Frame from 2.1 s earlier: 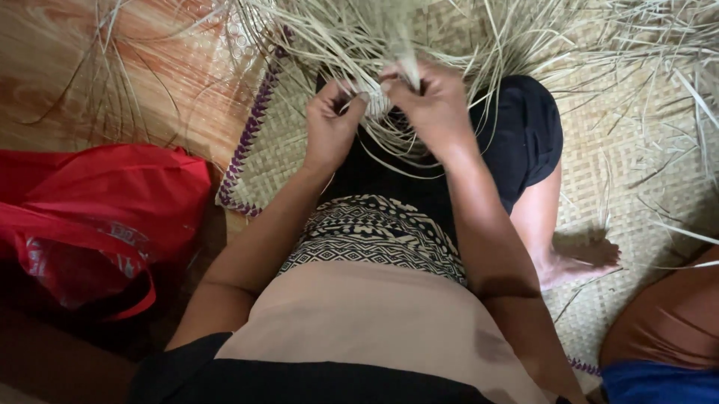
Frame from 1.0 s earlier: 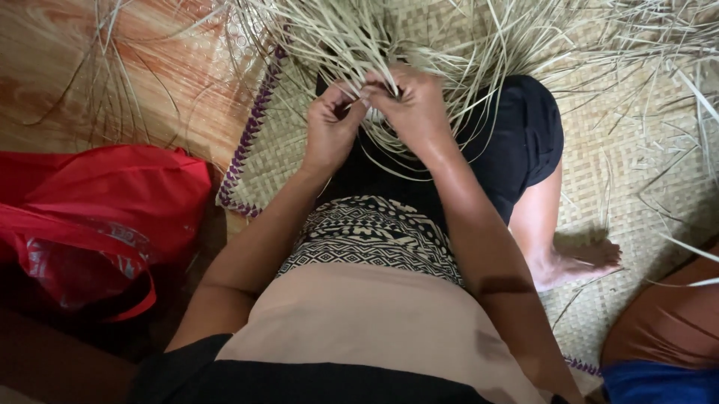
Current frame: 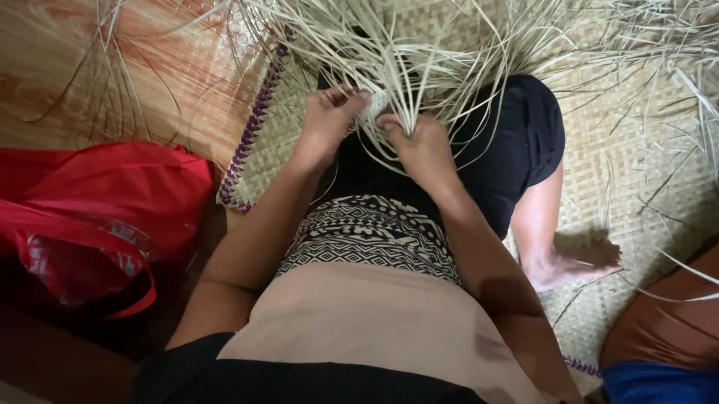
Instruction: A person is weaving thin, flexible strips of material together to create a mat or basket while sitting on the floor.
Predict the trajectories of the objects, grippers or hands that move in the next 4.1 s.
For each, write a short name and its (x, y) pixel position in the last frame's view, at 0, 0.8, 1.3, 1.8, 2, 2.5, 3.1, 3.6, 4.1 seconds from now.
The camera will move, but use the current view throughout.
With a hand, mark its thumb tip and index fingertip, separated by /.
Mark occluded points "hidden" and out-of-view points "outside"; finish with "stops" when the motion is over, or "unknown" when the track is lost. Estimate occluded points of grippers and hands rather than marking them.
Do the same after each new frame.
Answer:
left hand: (369, 96)/(370, 97) (373, 103)/(377, 100) (369, 100)/(371, 92) (375, 103)/(374, 100) (374, 102)/(377, 91) (372, 98)/(377, 90) (372, 96)/(376, 102) (378, 98)/(376, 104) (382, 102)/(391, 93)
right hand: (392, 127)/(382, 121) (389, 103)/(392, 100) (394, 87)/(388, 76) (390, 88)/(387, 77) (389, 85)/(384, 73) (384, 104)/(386, 94) (391, 114)/(398, 107) (390, 121)/(387, 124) (396, 98)/(397, 91)

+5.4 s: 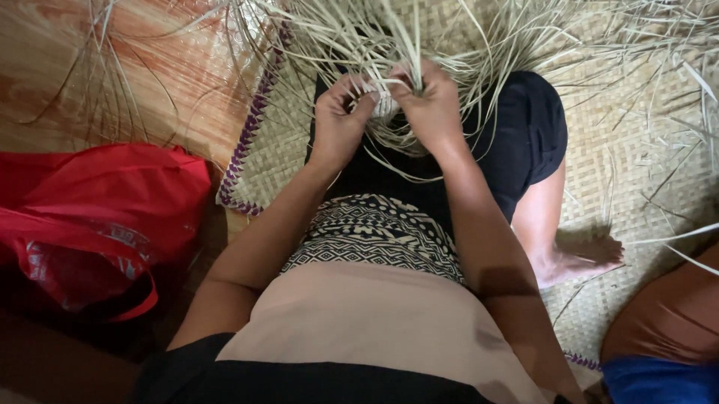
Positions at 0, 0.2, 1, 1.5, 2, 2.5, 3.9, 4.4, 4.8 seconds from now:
left hand: (372, 99)/(376, 88) (376, 98)/(380, 83) (374, 104)/(380, 90) (372, 98)/(374, 106) (369, 101)/(370, 105) (377, 104)/(378, 104) (378, 105)/(382, 89) stops
right hand: (394, 89)/(390, 76) (385, 91)/(385, 74) (390, 104)/(392, 87) (387, 111)/(392, 98) (388, 134)/(383, 129) (385, 122)/(388, 122) (388, 85)/(383, 75) (394, 77)/(392, 66) (384, 84)/(382, 80)

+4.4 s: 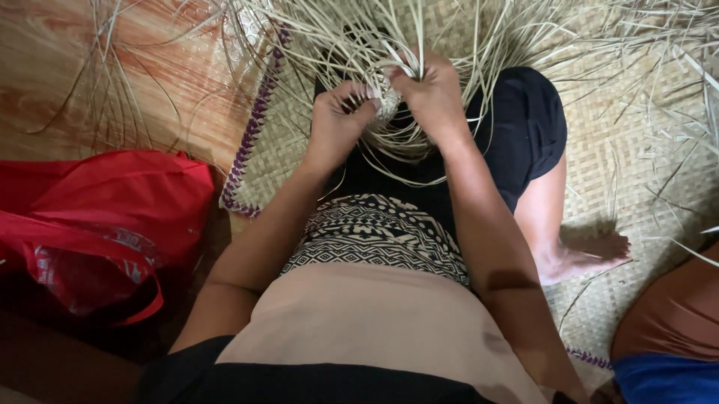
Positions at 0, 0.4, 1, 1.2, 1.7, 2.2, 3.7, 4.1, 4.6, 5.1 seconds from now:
left hand: (373, 108)/(375, 97) (372, 110)/(376, 93) (370, 102)/(376, 91) (373, 101)/(378, 89) (372, 100)/(372, 92) (378, 101)/(377, 83) (361, 95)/(364, 95) (368, 95)/(374, 80) (365, 94)/(368, 89) (369, 94)/(367, 94)
right hand: (388, 77)/(385, 66) (379, 84)/(376, 80) (396, 71)/(395, 61) (394, 68)/(393, 62) (387, 64)/(389, 62) (388, 77)/(383, 54) (389, 103)/(390, 83) (371, 83)/(368, 81) (382, 73)/(377, 52) (389, 120)/(383, 118)

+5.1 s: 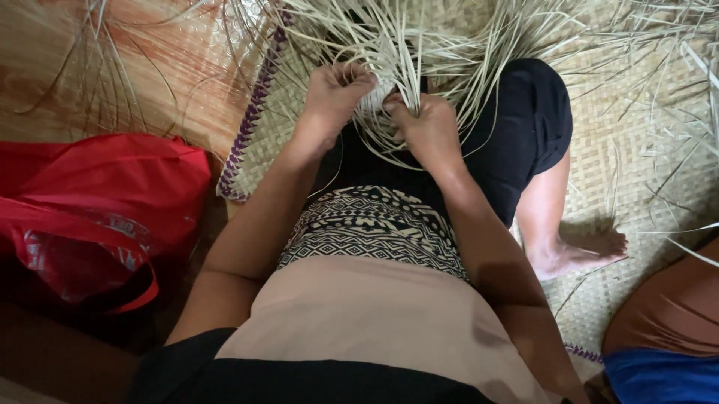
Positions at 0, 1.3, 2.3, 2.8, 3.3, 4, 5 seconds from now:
right hand: (394, 112)/(388, 110) (400, 77)/(395, 65) (398, 69)/(387, 59) (396, 74)/(387, 61) (394, 104)/(393, 93) (395, 106)/(393, 108) (385, 110)/(389, 107)

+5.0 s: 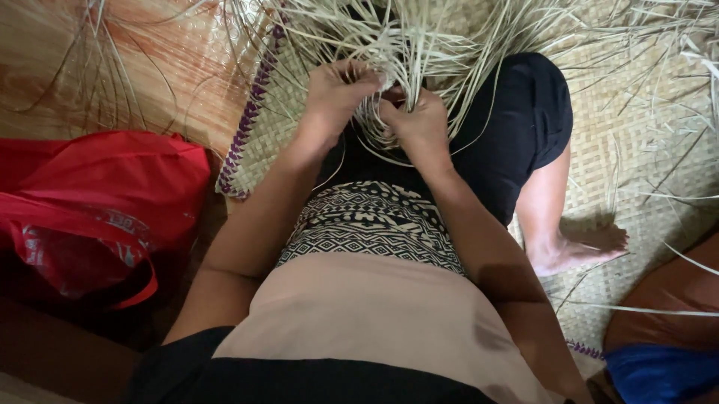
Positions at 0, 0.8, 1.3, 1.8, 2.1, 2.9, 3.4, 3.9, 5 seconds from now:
left hand: (378, 86)/(375, 79) (376, 77)/(375, 74) (371, 78)/(373, 76) (379, 80)/(380, 69) (372, 82)/(376, 75) (377, 77)/(381, 74) (375, 83)/(378, 78) (374, 75)/(376, 70) (376, 68)/(380, 68)
right hand: (383, 107)/(387, 103) (388, 95)/(392, 86) (386, 96)/(395, 84) (384, 95)/(390, 89) (383, 96)/(390, 91) (390, 98)/(393, 97) (388, 102)/(392, 97) (389, 98)/(396, 91) (404, 88)/(403, 77)

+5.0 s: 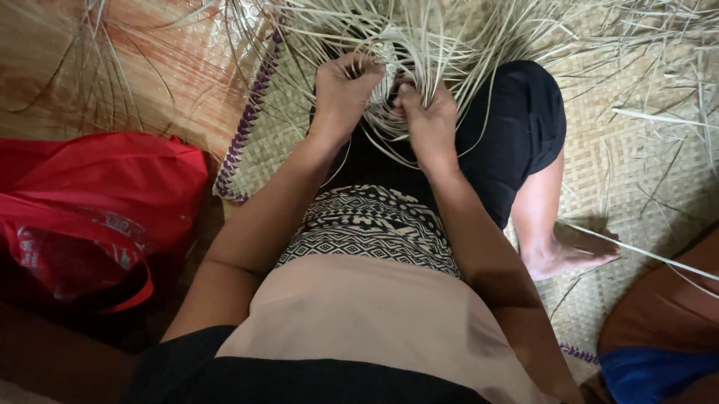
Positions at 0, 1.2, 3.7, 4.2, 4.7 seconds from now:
partly woven straw piece with long loose strips: (385, 74) (387, 79) (316, 64) (340, 59) (430, 37)
left hand: (379, 73)/(382, 73) (381, 88)/(383, 78) outside (312, 81)/(316, 69) (416, 51)/(416, 34)
right hand: (406, 93)/(405, 82) (393, 71)/(389, 52) (520, 74)/(528, 80) (356, 110)/(379, 70) (399, 94)/(410, 78)

